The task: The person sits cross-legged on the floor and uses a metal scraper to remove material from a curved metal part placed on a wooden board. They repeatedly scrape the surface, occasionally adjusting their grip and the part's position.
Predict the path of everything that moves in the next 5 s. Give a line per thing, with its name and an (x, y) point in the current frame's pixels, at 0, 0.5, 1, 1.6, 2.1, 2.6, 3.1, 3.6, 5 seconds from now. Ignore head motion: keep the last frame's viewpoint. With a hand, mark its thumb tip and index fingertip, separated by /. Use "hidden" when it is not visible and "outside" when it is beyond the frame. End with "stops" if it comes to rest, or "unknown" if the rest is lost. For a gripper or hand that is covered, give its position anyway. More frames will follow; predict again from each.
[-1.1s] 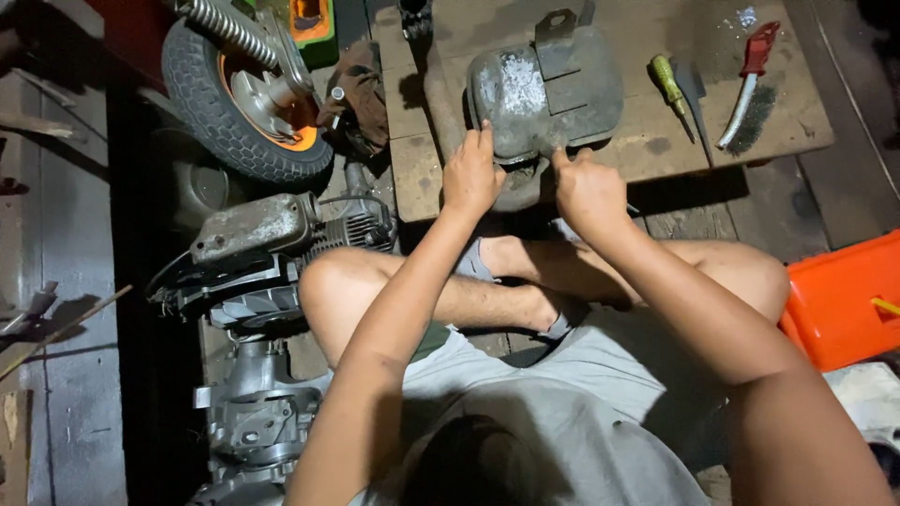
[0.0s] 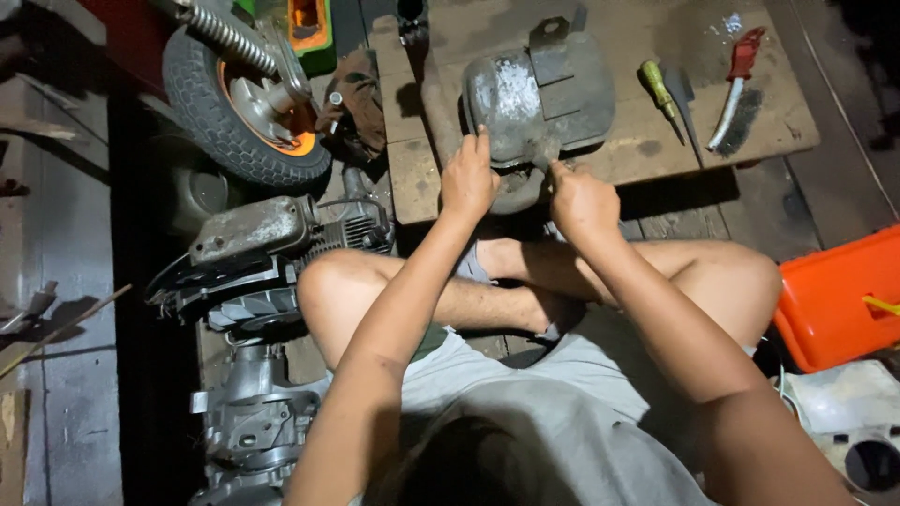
dark flat metal scraper: (571, 183) (568, 184) (572, 183) (570, 184) (571, 188) (573, 183) (574, 168) (579, 158) (614, 151)
right hand: (564, 183)/(553, 165) (559, 181)/(554, 163) (567, 186)/(561, 174) (553, 181)/(550, 166) (556, 188)/(550, 165) (559, 184)/(545, 162) (566, 167)/(555, 148) (576, 155)/(571, 145) (690, 143)/(701, 133)

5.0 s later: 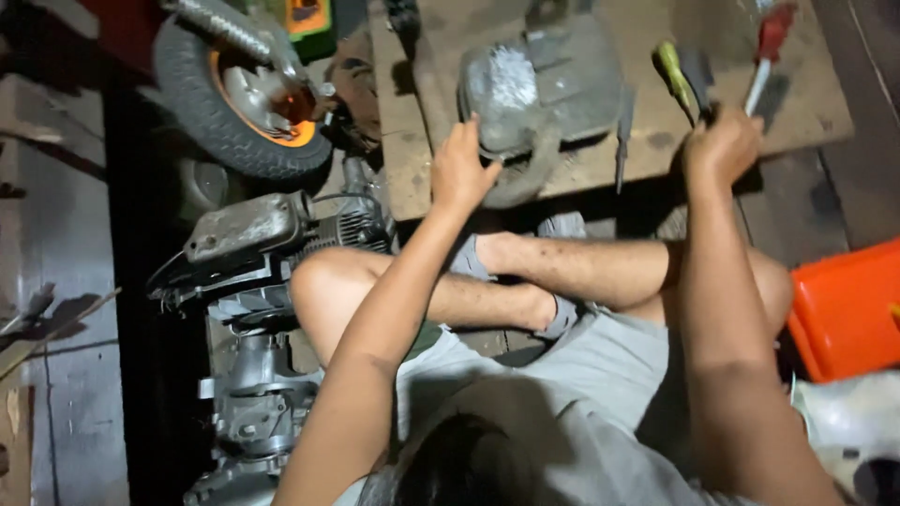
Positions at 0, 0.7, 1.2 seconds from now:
black-handled wire brush: (702, 96) (699, 89) (675, 78)
right hand: (705, 121)/(718, 109) (706, 117)/(733, 100) (678, 118)/(687, 124)

